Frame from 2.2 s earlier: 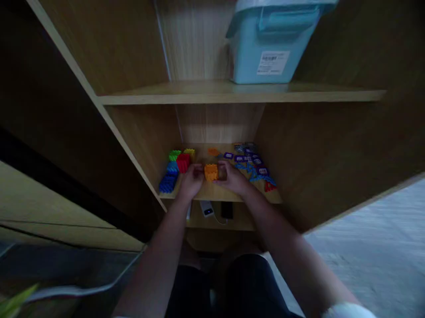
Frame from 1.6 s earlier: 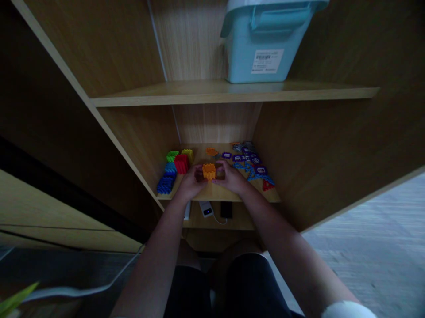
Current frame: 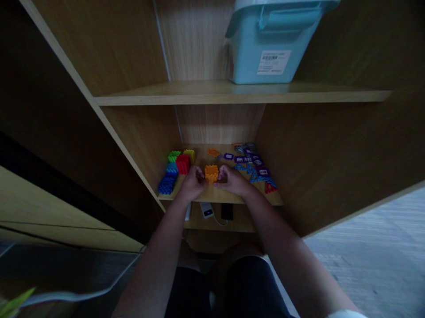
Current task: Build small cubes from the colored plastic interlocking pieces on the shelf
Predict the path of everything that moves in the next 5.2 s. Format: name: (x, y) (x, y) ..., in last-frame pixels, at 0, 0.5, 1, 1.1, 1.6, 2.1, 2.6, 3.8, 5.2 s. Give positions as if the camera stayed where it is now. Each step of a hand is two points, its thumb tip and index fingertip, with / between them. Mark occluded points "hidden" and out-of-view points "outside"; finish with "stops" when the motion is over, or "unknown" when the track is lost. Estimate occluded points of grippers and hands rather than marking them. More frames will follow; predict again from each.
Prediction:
right hand: (215, 185)/(221, 178) (215, 184)/(220, 178) (216, 183)/(220, 173) (216, 182)/(220, 173) (215, 182)/(220, 173) (215, 182)/(220, 172) (216, 179)/(222, 170) (215, 177)/(219, 168) (220, 177)/(219, 168)

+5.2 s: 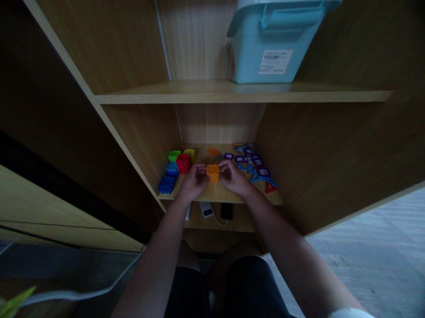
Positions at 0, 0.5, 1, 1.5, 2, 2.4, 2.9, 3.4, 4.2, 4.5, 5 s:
right hand: (220, 176)/(220, 167) (220, 181)/(219, 166) (218, 182)/(217, 164) (218, 182)/(216, 164) (218, 182)/(216, 165) (218, 181)/(216, 165) (218, 181)/(216, 165) (219, 181)/(216, 165) (222, 179)/(218, 164) (218, 176)/(219, 164) (224, 167)/(222, 163)

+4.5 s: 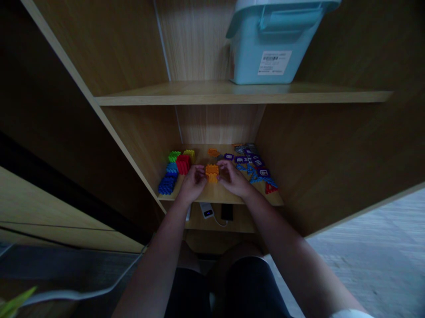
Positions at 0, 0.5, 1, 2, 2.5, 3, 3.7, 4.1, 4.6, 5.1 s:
plain orange interlocking tile: (213, 152) (213, 152) (213, 152) (213, 152) (213, 152) (213, 152) (211, 151) (214, 148) (233, 132) (233, 178)
plain orange interlocking tile: hidden hidden hidden hidden hidden hidden hidden hidden (227, 133) (229, 175)
right hand: (218, 177)/(219, 165) (224, 167)/(222, 164) (229, 163)/(226, 163) (219, 175)/(219, 164) (224, 174)/(221, 164) (222, 165)/(220, 161) (210, 155)/(211, 148) (214, 151)/(212, 147) (230, 132)/(235, 131) (232, 178)/(232, 171)

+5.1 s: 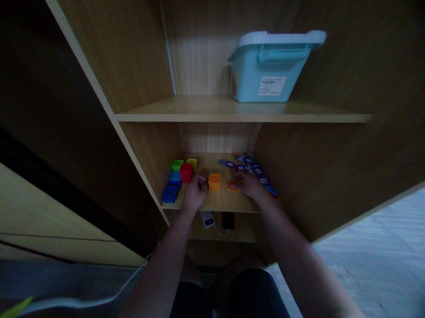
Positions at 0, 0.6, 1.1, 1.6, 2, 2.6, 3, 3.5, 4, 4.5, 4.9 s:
plain orange interlocking tile: (235, 186) (235, 197) (237, 186) (217, 176) stops
plain orange interlocking tile: (232, 184) (231, 183) (231, 183) (231, 183) (231, 183) (231, 183) (231, 183) (229, 182) (228, 181) (226, 178) (227, 176)
right hand: (233, 186)/(234, 179) (237, 205)/(236, 198) (240, 192)/(247, 186) (219, 182)/(228, 174) (219, 182)/(227, 173) (219, 183)/(224, 174) (219, 183)/(224, 174) (227, 177)/(227, 173) (234, 184)/(228, 177) (230, 182)/(230, 181) (228, 180)/(231, 177)

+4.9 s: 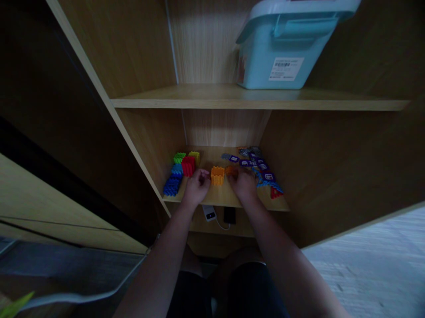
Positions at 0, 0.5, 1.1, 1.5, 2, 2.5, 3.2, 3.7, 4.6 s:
plain orange interlocking tile: (230, 170) (221, 167) (219, 169) stops
right hand: (231, 175)/(234, 171) (225, 175)/(232, 169) (224, 176)/(230, 168) (223, 177)/(229, 168) (222, 177)/(229, 168) (222, 177)/(229, 168) (236, 159)/(237, 155) unknown

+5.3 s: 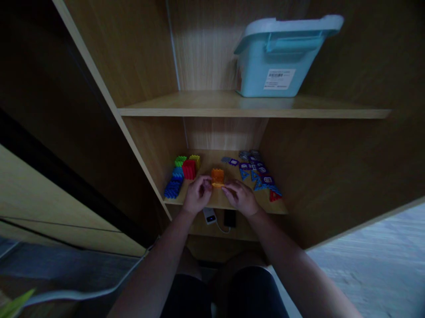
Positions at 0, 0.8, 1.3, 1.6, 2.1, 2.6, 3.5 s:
orange tile with white window: (218, 185) (212, 183) (215, 179) (219, 173) stops
left hand: (210, 186)/(212, 181) (208, 182)/(207, 191) (210, 183)/(210, 188) (209, 180)/(208, 178) stops
right hand: (223, 191)/(222, 190) (218, 194)/(216, 183) (220, 190)/(221, 183) (223, 182)/(229, 171) stops

